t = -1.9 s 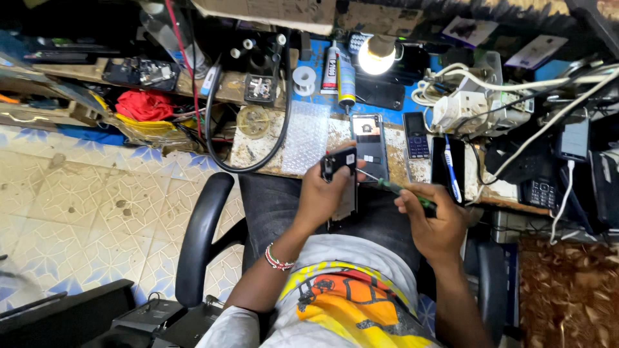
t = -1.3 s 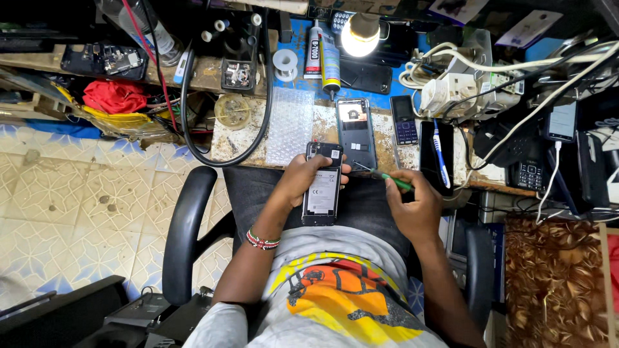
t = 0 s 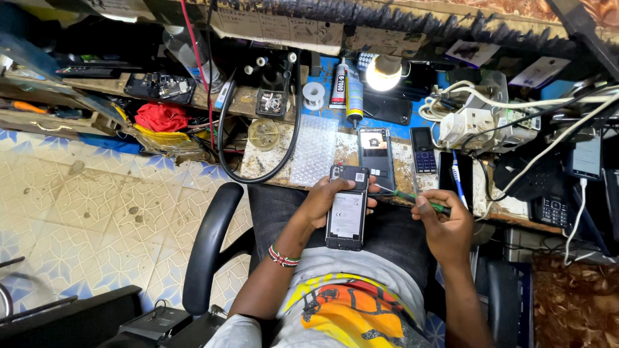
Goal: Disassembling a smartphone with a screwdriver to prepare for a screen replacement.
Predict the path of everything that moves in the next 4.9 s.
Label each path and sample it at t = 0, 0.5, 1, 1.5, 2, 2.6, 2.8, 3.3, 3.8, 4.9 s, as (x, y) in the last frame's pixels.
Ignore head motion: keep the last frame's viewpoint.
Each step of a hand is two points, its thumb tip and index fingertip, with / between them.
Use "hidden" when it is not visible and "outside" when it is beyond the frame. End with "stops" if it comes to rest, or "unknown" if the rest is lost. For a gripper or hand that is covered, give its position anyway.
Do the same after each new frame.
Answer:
black smartphone with exposed battery: (347, 208) (347, 206) (348, 207) (349, 207) (349, 207) (353, 205) (352, 206) (352, 189) (350, 190) (335, 200)
green-handled screwdriver: (413, 199) (413, 203) (409, 202) (409, 201) (408, 200) (401, 204) (397, 203) (394, 198) (393, 200) (412, 200)
left hand: (356, 186)/(372, 181) (353, 184)/(375, 175) (354, 185)/(376, 174) (356, 185)/(377, 173) (355, 187)/(375, 175) (358, 187)/(374, 161) (359, 188)/(374, 161) (356, 186)/(369, 157) (356, 192)/(368, 160) (328, 162)/(356, 166)
right hand: (419, 199)/(422, 196) (417, 205)/(420, 200) (414, 206)/(418, 200) (413, 206)/(417, 200) (413, 204)/(418, 199) (406, 209)/(409, 204) (402, 207)/(405, 202) (410, 202)/(408, 212) (414, 203)/(406, 213) (413, 202)/(418, 195)

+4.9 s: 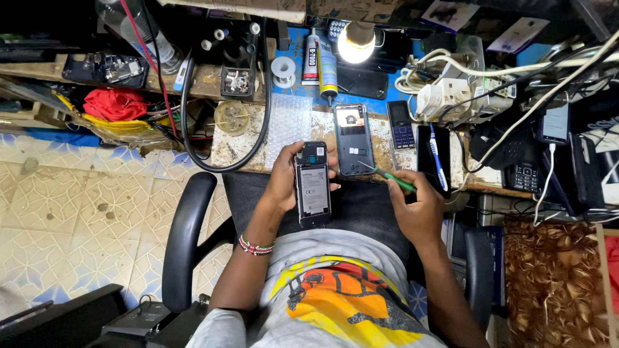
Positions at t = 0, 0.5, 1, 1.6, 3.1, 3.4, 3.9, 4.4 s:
black smartphone with exposed battery: (312, 184) (318, 184) (332, 186) (332, 185) (335, 190) (333, 188) (333, 181) (337, 179)
green-handled screwdriver: (391, 178) (391, 179) (394, 177) (394, 177) (372, 191) (369, 190) (368, 190) (374, 191)
left hand: (302, 144)/(332, 147) (303, 138)/(345, 157) (311, 140)/(358, 156) (309, 140)/(357, 155) (323, 147)/(356, 147) (321, 148)/(350, 145) (328, 149)/(347, 141) (330, 150)/(349, 144)
right hand: (391, 180)/(396, 173) (393, 182)/(396, 176) (399, 180)/(403, 175) (398, 182)/(403, 175) (382, 196)/(380, 188) (380, 195)/(377, 186) (386, 191)/(379, 194) (387, 190)/(382, 203)

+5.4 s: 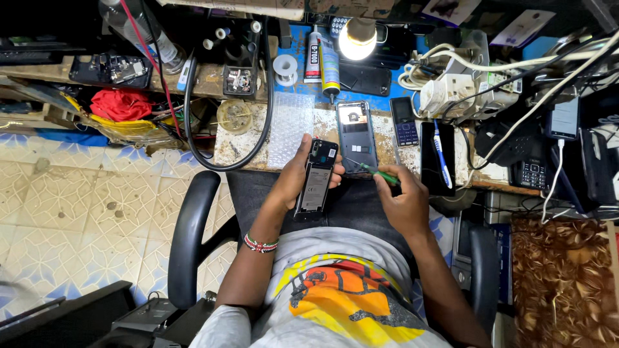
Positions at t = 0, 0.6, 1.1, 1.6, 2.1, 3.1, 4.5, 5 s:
black smartphone with exposed battery: (317, 180) (323, 181) (325, 183) (330, 186) (330, 187) (332, 183) (319, 181) (331, 187)
green-handled screwdriver: (379, 174) (391, 171) (392, 175) (373, 183) (365, 184) (370, 183) (393, 177) (393, 177)
left hand: (306, 135)/(340, 157) (301, 134)/(352, 148) (304, 137)/(353, 149) (313, 141)/(355, 146) (320, 144)/(352, 145) (325, 147)/(348, 145) (304, 138)/(340, 151) (316, 141)/(355, 157)
right hand: (378, 174)/(380, 166) (399, 171)/(400, 168) (397, 178)/(402, 171) (382, 192)/(380, 184) (375, 193)/(372, 184) (375, 191)/(386, 170) (395, 183)/(399, 174) (401, 183)/(402, 173)

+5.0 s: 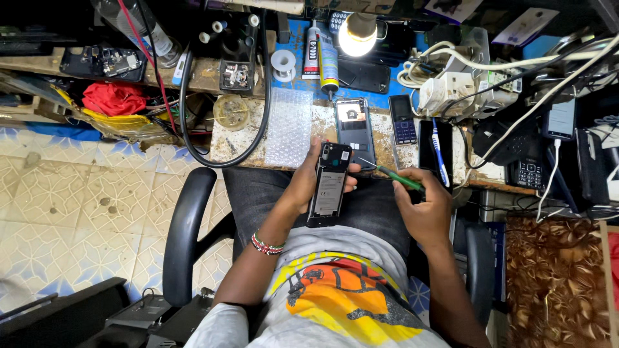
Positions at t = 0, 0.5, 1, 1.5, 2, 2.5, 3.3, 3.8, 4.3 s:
left hand: (314, 138)/(354, 154) (309, 135)/(358, 150) (309, 135)/(358, 149) (316, 139)/(360, 148) (326, 143)/(355, 150) (327, 141)/(354, 159) (323, 143)/(361, 155) (324, 146)/(365, 158) (326, 148)/(359, 154)
right hand: (399, 181)/(401, 171) (402, 182)/(404, 174) (401, 183)/(404, 175) (404, 181)/(404, 174) (401, 183)/(405, 175) (403, 182)/(397, 181) (409, 179)/(404, 171) (394, 180)/(389, 169) (405, 178)/(413, 184)

